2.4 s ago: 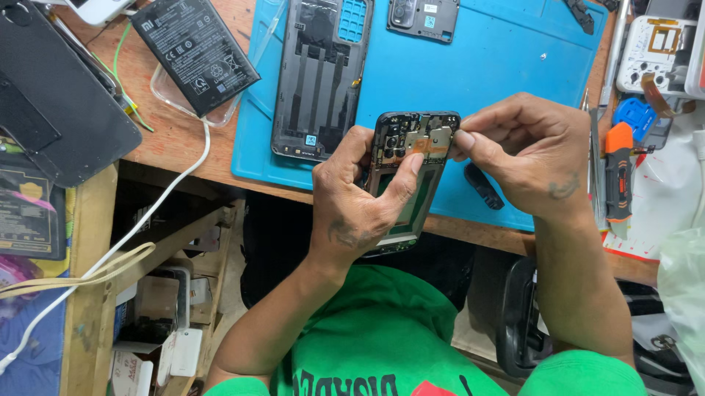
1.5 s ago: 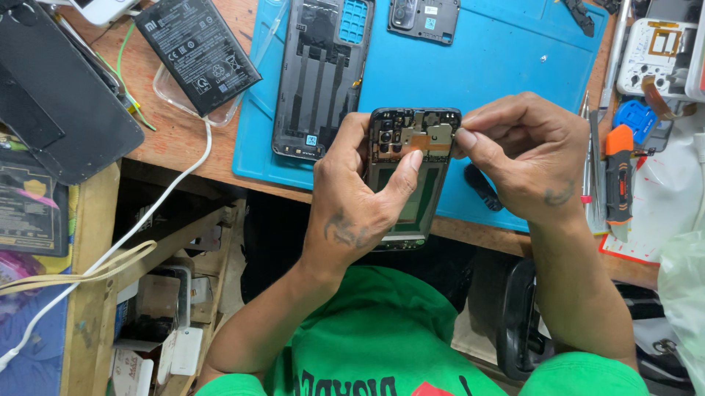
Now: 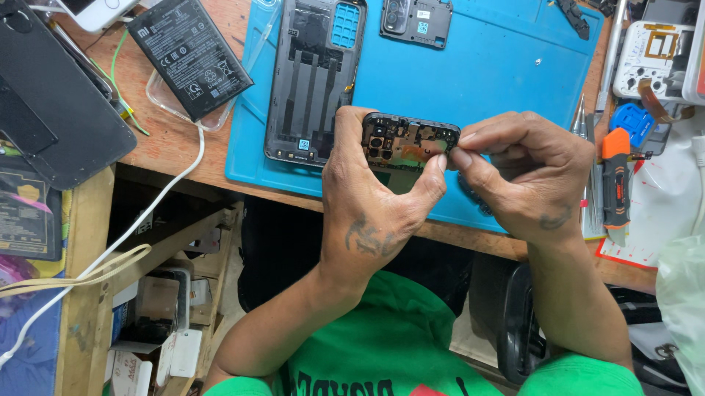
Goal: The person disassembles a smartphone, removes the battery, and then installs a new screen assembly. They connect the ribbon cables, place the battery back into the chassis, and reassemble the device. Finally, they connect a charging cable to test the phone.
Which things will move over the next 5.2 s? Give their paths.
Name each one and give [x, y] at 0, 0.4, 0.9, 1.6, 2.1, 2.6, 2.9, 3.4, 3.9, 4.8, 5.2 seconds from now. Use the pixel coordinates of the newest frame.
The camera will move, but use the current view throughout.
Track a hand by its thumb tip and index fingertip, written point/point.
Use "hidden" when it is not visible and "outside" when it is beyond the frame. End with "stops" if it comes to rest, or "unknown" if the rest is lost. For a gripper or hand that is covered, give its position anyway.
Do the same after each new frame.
right hand: [461, 156]/[472, 150] [464, 156]/[474, 149] [464, 155]/[473, 150] [464, 158]/[477, 152] [467, 153]/[480, 147] [470, 155]/[481, 151] [466, 154]/[478, 151] [464, 158]/[477, 153] [461, 157]/[472, 148] [464, 156]/[476, 145] [459, 152]/[474, 132]

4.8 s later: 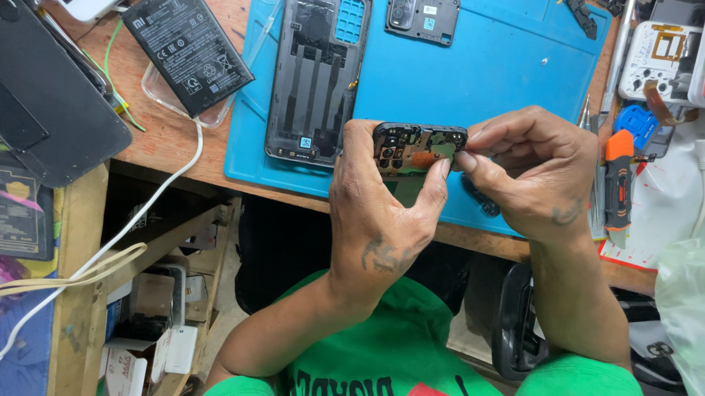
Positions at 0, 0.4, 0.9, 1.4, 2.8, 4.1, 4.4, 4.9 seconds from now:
opened smartphone chassis with exposed circuit board: [413, 173] [409, 175] [405, 188] [412, 195] [415, 196] [435, 134] [430, 146] [430, 146]
left hand: [446, 164]/[398, 134] [442, 159]/[402, 124] [421, 150]/[406, 133] [438, 166]/[423, 140] [443, 161]/[427, 138] [449, 97]/[399, 30] [410, 136]/[416, 55] [381, 228]/[428, 202]
right hand: [469, 157]/[481, 146] [463, 153]/[480, 132] [458, 133]/[467, 115] [455, 129]/[463, 125] [457, 136]/[469, 121] [508, 203]/[539, 180] [512, 198]/[534, 187] [522, 209]/[543, 203]

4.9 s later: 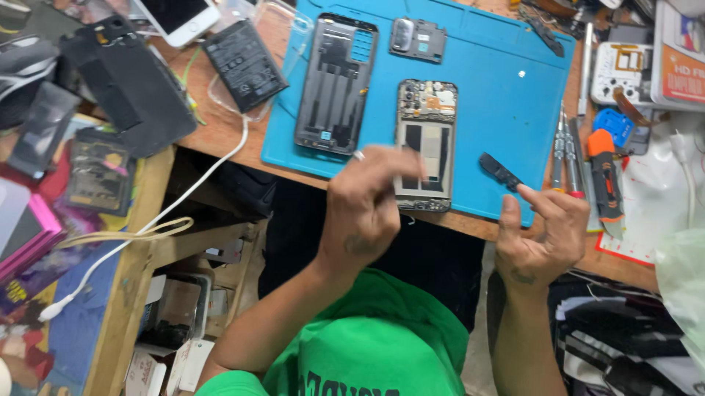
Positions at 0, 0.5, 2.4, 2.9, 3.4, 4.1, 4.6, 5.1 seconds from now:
white M&K cardboard box: hidden hidden hidden outside [315, 263] [328, 247] [337, 251] [335, 250]
left hand: [385, 187]/[420, 162] outside unknown
right hand: [507, 197]/[523, 191] [408, 185]/[414, 176] [233, 308]/[222, 308] [256, 376]/[221, 254] [368, 264]/[352, 225] [400, 237]/[357, 217] [375, 257]/[384, 227] [365, 275]/[364, 262]

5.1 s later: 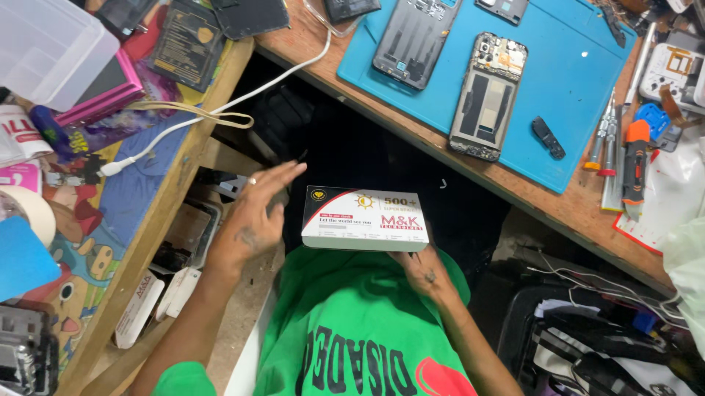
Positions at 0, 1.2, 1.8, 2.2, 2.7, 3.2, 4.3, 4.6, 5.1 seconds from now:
white M&K cardboard box: [365, 219] [333, 218] [331, 219] [331, 221] [332, 220] [333, 219] [328, 216] stops
stack of bubble-wrapped phone parts: hidden [314, 226] [321, 223] [322, 220] [326, 217] stops
left hand: [282, 204]/[306, 161] [273, 213]/[278, 193] [292, 208]/[285, 203] [285, 202]/[286, 203] [282, 190]/[282, 200] [279, 187]/[279, 206] [292, 219]/[283, 197] [292, 216]/[283, 202] [289, 215]/[281, 204]
right hand: [392, 247]/[390, 237] [340, 221]/[329, 202] [343, 197]/[346, 194] [343, 188]/[348, 183] [343, 184]/[346, 175] [350, 202]/[361, 198] [353, 198]/[352, 194] [358, 195]/[354, 189] [357, 228]/[360, 221]

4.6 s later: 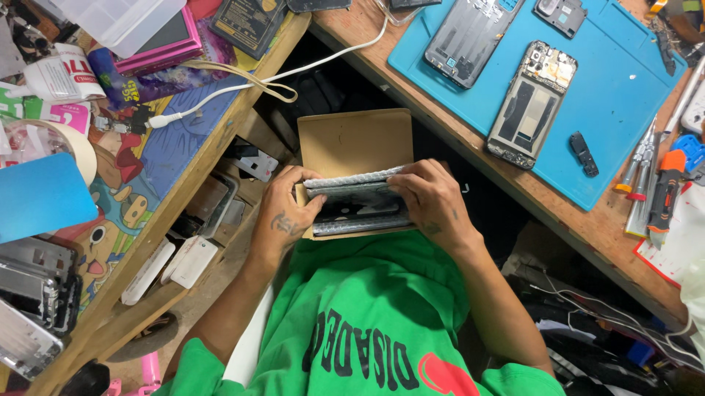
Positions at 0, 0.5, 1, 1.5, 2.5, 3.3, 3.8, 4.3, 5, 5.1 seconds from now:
white M&K cardboard box: [360, 202] [361, 201] [362, 203] [362, 204] [360, 204] [375, 201] [361, 206] [362, 204] [365, 206] [361, 201]
bubble-wrapped screen with black handwriting: hidden hidden hidden hidden hidden [590, 101] [568, 100] stops
stack of bubble-wrapped phone parts: [354, 199] [356, 200] [354, 201] [353, 193] [353, 194] [371, 202] [361, 203] [361, 202] hidden hidden
left hand: [324, 198]/[318, 182] [322, 195]/[316, 183] [325, 196]/[318, 185] [330, 211]/[321, 183] [327, 207]/[315, 186] [327, 188]/[295, 143] [304, 193]/[308, 177] [314, 208]/[304, 189] [332, 254]/[327, 200] [333, 244]/[328, 200]
right hand: [394, 186]/[392, 180] [387, 219]/[392, 213] [387, 226]/[388, 218] [390, 201]/[393, 201] [387, 212]/[380, 197] [632, 132]/[640, 118] [543, 167]/[550, 159] [404, 194]/[406, 176] [407, 231]/[402, 188] [406, 227]/[401, 192]

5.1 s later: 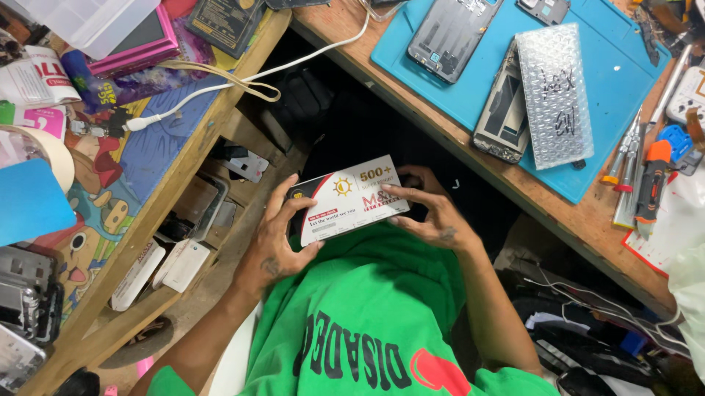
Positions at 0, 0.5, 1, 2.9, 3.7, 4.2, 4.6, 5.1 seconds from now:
white M&K cardboard box: [348, 200] [350, 201] [284, 222] hidden hidden hidden hidden hidden
bubble-wrapped screen with black handwriting: [554, 96] [554, 96] [554, 96] [554, 96] [566, 102] [598, 97] [590, 147] [545, 70]
left hand: [320, 245]/[313, 200] [352, 249]/[338, 194] [303, 264]/[265, 182] unknown
right hand: [394, 225]/[388, 190] [391, 214]/[386, 190] [389, 195]/[382, 164] [534, 168]/[577, 136] [549, 140]/[615, 95] [595, 130]/[620, 111] [598, 176]/[586, 140] [584, 171]/[603, 151]

